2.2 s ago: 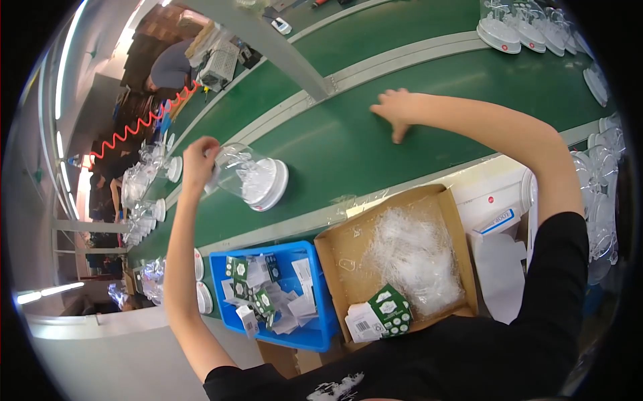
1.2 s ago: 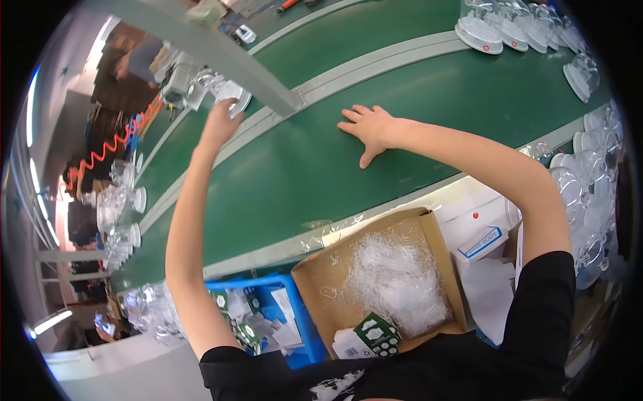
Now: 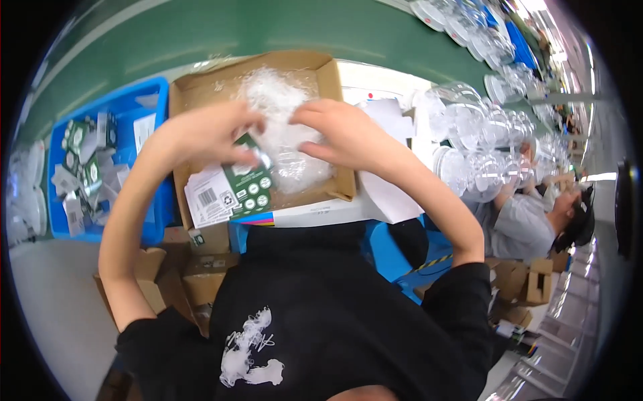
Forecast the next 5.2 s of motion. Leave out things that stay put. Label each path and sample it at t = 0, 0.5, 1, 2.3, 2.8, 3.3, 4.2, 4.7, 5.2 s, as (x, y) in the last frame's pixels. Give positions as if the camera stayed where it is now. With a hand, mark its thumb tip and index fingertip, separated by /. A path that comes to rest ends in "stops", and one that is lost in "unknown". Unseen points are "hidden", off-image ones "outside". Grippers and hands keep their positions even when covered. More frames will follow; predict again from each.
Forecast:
green and white folded hang tag: (231, 188) (236, 189) (226, 193) (259, 94) (276, 84) (274, 113) (263, 76) (265, 84) (268, 87)
thin clear plastic tag fastener: hidden hidden hidden (293, 76) (292, 79) (280, 91) (276, 94) (272, 104) hidden
left hand: (250, 160)/(255, 130) (235, 179)/(250, 145) (230, 172)/(234, 162) (248, 89)/(251, 73) (261, 100)/(262, 88) (272, 107)/(276, 98) (257, 87)/(254, 74) (248, 83)/(245, 64) (255, 88)/(255, 67)
right hand: (308, 145)/(297, 121) (277, 116)/(278, 108) (273, 117)/(276, 110) (299, 81)/(297, 74) (298, 85)/(300, 77) (292, 97)/(291, 89) (287, 106)/(290, 99) (285, 112)/(288, 106) (284, 122)/(289, 116)

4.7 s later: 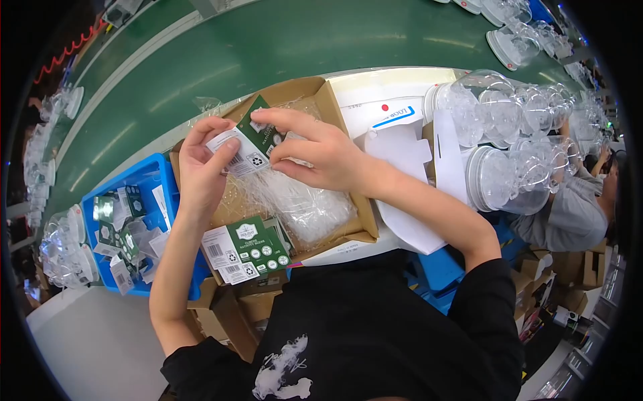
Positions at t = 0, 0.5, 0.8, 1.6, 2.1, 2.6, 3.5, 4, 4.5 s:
green and white folded hang tag: (249, 140) (253, 141) (250, 145) (254, 152) (249, 155) (240, 150) (273, 161) (270, 161) (274, 166)
thin clear plastic tag fastener: (263, 160) hidden hidden hidden hidden hidden (278, 147) stops
left hand: (233, 142)/(224, 120) (241, 145)/(236, 119) (238, 141)/(232, 118) (255, 145)/(249, 124) (239, 141)/(234, 140) (232, 139)/(236, 121) (262, 155)/(265, 145) (262, 155)/(265, 145) (267, 159)/(270, 148)
right hand: (281, 164)/(281, 159) (283, 175)/(284, 170) (281, 173)/(283, 167) (286, 174)/(284, 170) (279, 169)/(278, 164) (278, 151)/(277, 146) (287, 130)/(283, 137) (285, 136)/(282, 145) (284, 136)/(282, 145)

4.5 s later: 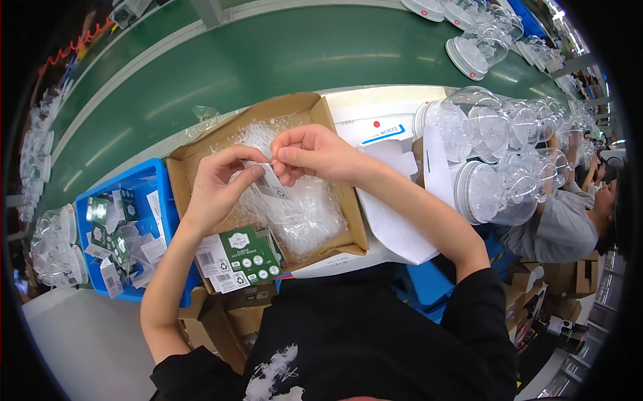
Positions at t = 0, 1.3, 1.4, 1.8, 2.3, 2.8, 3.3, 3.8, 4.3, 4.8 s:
green and white folded hang tag: (266, 178) (258, 166) (257, 167) (266, 165) (269, 174) (268, 171) (267, 170) (265, 170) stops
thin clear plastic tag fastener: (271, 160) (282, 139) (279, 138) (283, 157) (290, 147) (288, 145) (284, 143) stops
left hand: (260, 171)/(264, 161) (272, 166)/(266, 159) (270, 164)/(262, 158) (267, 166)/(256, 167) (277, 162)/(278, 153) (274, 159)/(276, 149) (273, 155)/(269, 141) (273, 156)/(270, 143) (274, 156)/(270, 145) (271, 157)/(268, 148)
right hand: (277, 150)/(275, 159) (303, 123)/(295, 127) (305, 119)/(296, 123) (292, 150)/(286, 152) (299, 144)/(291, 142) (298, 142)/(292, 138) (298, 139)/(292, 144) (299, 144)/(292, 145) stops

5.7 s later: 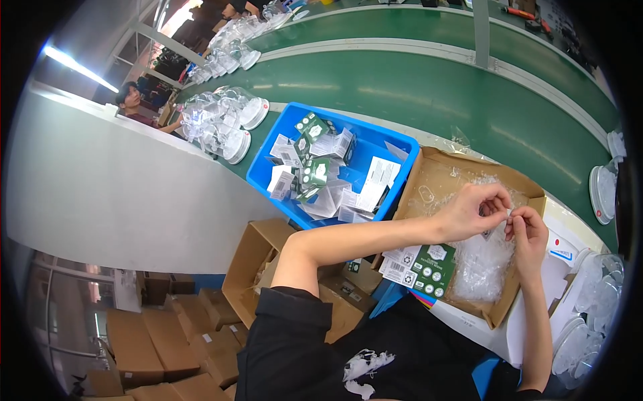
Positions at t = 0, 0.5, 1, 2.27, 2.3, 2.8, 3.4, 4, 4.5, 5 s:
clear dome ornament with white base: (605, 192) (605, 192) (605, 192) (605, 192) (605, 192) (605, 192) (605, 192) (605, 192) (605, 192) (596, 158)
green and white folded hang tag: (490, 220) (490, 214) (494, 219) (588, 177) (593, 177) (604, 151) (605, 163) (597, 153) (593, 143) (583, 129)
thin clear plastic tag fastener: (510, 213) (500, 201) (505, 205) (603, 153) (607, 153) hidden hidden hidden (609, 134) hidden
left hand: (503, 216)/(505, 207) (492, 208)/(493, 197) (500, 207)/(501, 196) (592, 177)/(597, 152) (598, 173)/(602, 153) unknown
right hand: (515, 217)/(512, 214) (507, 213)/(502, 208) (510, 212)/(505, 207) (610, 158)/(603, 148) unknown

